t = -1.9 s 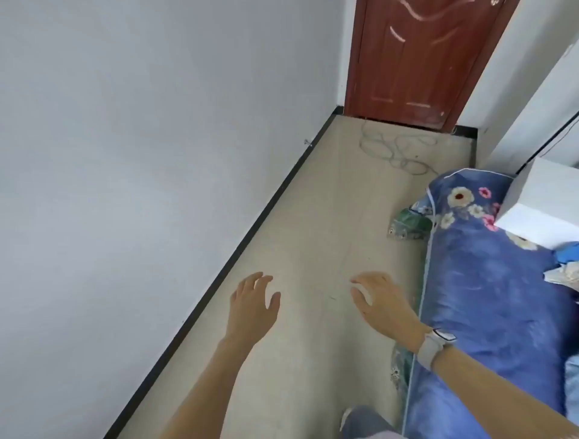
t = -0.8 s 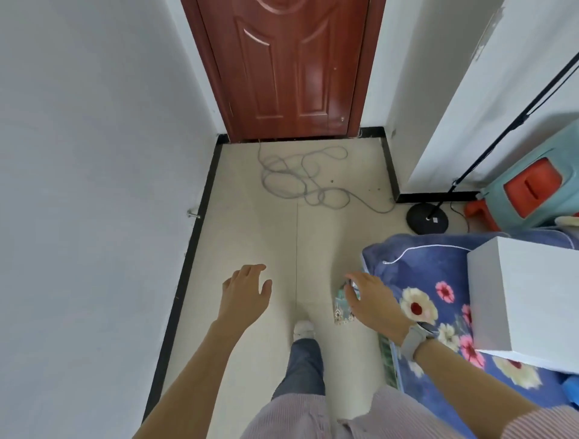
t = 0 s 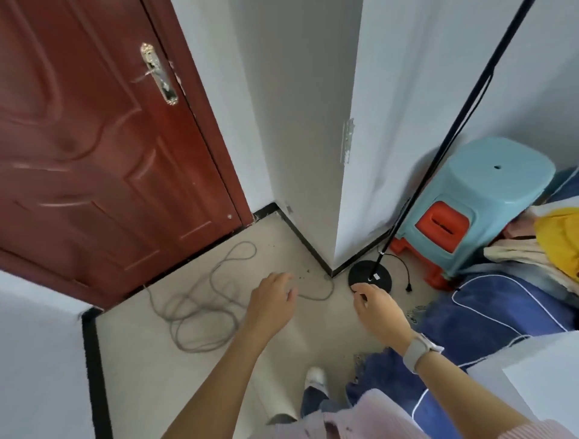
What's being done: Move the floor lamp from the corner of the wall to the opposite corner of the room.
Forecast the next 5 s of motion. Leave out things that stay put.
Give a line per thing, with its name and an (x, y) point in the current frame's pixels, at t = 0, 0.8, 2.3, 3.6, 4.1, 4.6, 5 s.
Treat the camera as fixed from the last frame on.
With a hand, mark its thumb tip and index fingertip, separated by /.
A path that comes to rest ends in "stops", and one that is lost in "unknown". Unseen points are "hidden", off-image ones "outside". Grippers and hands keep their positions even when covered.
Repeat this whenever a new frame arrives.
black floor lamp: (443, 152) (443, 152) (424, 173) (387, 199) (392, 201) (430, 206) (454, 212)
black lamp power cord: (470, 113) (470, 113) (427, 205) (405, 192) (413, 196) (459, 189) (488, 178)
left hand: (291, 289)/(291, 277) (417, 166)/(422, 161) (436, 180)/(439, 183) (403, 226)/(404, 231) (407, 230)/(405, 236) (431, 231)/(420, 238) (443, 240)/(430, 247)
right hand: (356, 295)/(349, 289) (435, 189)/(446, 181) (413, 220)/(414, 219) (388, 244)/(388, 239) (384, 246)/(384, 246) (396, 251)/(389, 257) (398, 266)/(393, 271)

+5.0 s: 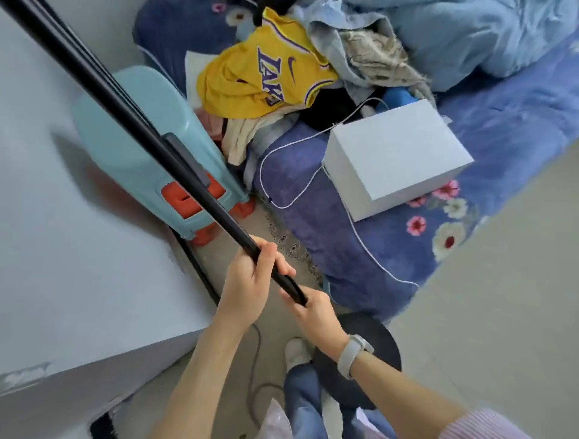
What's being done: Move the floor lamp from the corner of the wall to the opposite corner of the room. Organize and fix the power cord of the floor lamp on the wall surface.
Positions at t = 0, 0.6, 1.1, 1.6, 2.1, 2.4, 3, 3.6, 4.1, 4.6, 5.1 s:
black floor lamp: (206, 199) outside hidden hidden outside outside outside outside outside outside outside
black lamp power cord: (185, 158) outside hidden hidden hidden hidden outside outside outside outside outside
left hand: (267, 240)/(276, 259) outside unknown
right hand: (279, 291)/(295, 307) outside outside outside outside outside outside outside unknown

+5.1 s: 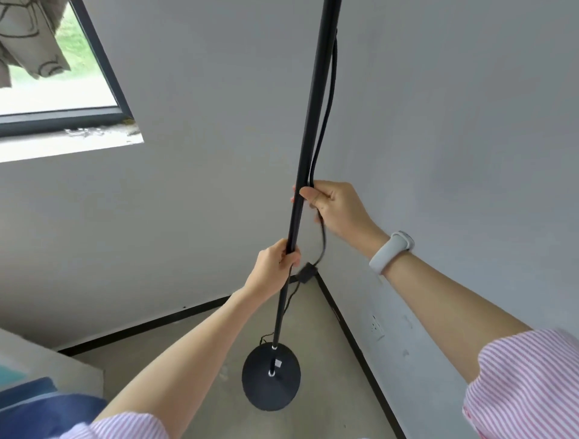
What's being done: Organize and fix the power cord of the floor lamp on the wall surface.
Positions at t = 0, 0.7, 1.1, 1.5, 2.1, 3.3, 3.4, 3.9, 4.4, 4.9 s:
black floor lamp: (293, 235) (312, 208) (326, 200) (324, 197) (341, 196) (386, 166) (383, 167) (358, 173) (336, 187) (336, 187)
black lamp power cord: (307, 272) (417, 218) (344, 241) (334, 249) (365, 255) (387, 278) (391, 282) (374, 284) (368, 307) (430, 350)
left hand: (293, 253)/(297, 258) (310, 225)/(315, 230) (319, 223)/(322, 226) (321, 218)/(323, 218) (340, 217)/(341, 218) (393, 161)/(399, 162) (389, 164)/(398, 163) (365, 170)/(369, 165) (372, 222)/(364, 222) (360, 226)/(361, 227)
right hand: (302, 185)/(292, 191) (381, 129)/(386, 139) (344, 137)/(341, 138) (334, 157)/(332, 161) (344, 186)/(342, 189) (399, 214)/(387, 206) (402, 215)/(389, 209) (382, 222)/(374, 224) (376, 256)/(369, 264) (420, 326)/(416, 334)

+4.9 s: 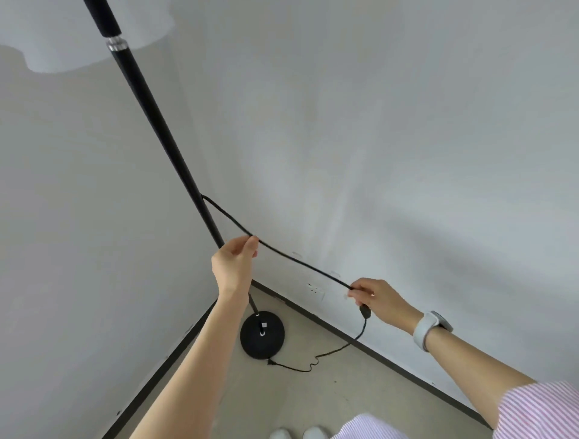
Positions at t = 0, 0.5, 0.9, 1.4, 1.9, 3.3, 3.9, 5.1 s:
black lamp power cord: (365, 310) (385, 302) (384, 275) (355, 280) (335, 288) (291, 253) (306, 257) (328, 274)
left hand: (252, 238)/(254, 238) (329, 267)/(332, 268) (314, 242)/(314, 243) (339, 280)/(344, 275) (326, 295)/(333, 284) (284, 249)/(281, 251) (307, 272)/(313, 270) (326, 269)/(324, 269)
right hand: (347, 291)/(348, 300) (367, 294)/(369, 300) (410, 290)/(406, 295) (399, 298)/(396, 303) (357, 289)/(351, 293) (308, 265)/(309, 265) (319, 281)/(313, 283) (350, 276)/(350, 278)

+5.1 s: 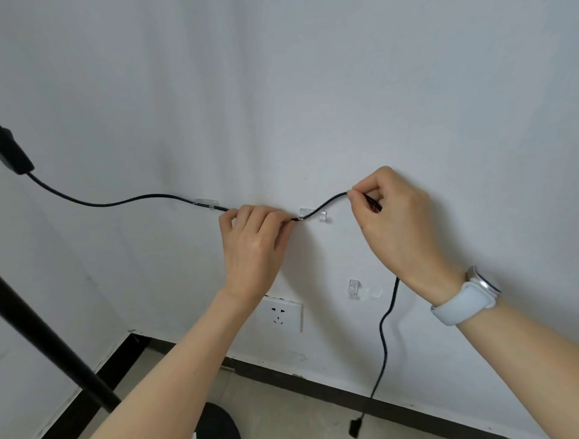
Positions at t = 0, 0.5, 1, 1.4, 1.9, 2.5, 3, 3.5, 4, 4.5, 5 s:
black lamp power cord: (294, 219) (298, 213) (319, 208) (324, 212) (326, 205) (348, 214) (360, 226) (363, 244) (369, 259) (373, 260) (376, 262)
left hand: (287, 213)/(283, 218) (278, 207)/(278, 209) (327, 281)/(326, 277) (350, 272)/(345, 275) (343, 268)/(339, 273) (321, 391)/(332, 386) (277, 382)/(285, 392) (275, 381)/(281, 379) (249, 366)/(245, 371) (254, 357)/(250, 362) (270, 359)/(266, 362)
right hand: (355, 192)/(357, 197) (361, 258)/(361, 257) (361, 308)/(351, 325) (356, 297)/(353, 319) (343, 324)/(340, 344) (326, 327)/(317, 324) (334, 346)/(346, 354) (348, 373)/(330, 364) (311, 358)/(301, 357) (310, 357)/(302, 358) (314, 361)/(313, 361)

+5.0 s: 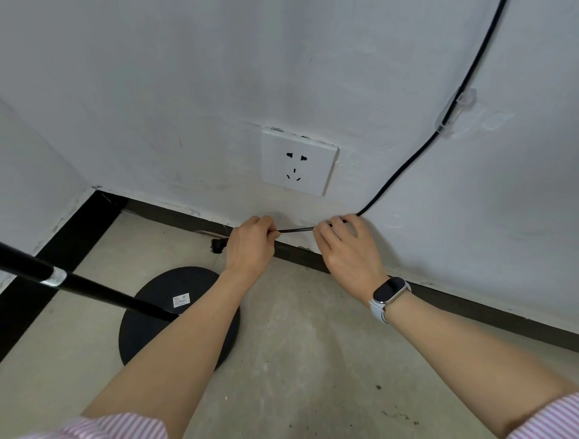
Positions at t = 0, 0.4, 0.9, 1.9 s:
black lamp power cord: (455, 101) (455, 103) (457, 104) (434, 114)
left hand: (275, 228)/(269, 232) (276, 227)/(271, 229) (279, 228)/(275, 232) (281, 225)/(285, 226)
right hand: (334, 233)/(329, 234) (335, 243)/(329, 235) (338, 245)/(331, 232) (373, 259)/(368, 258)

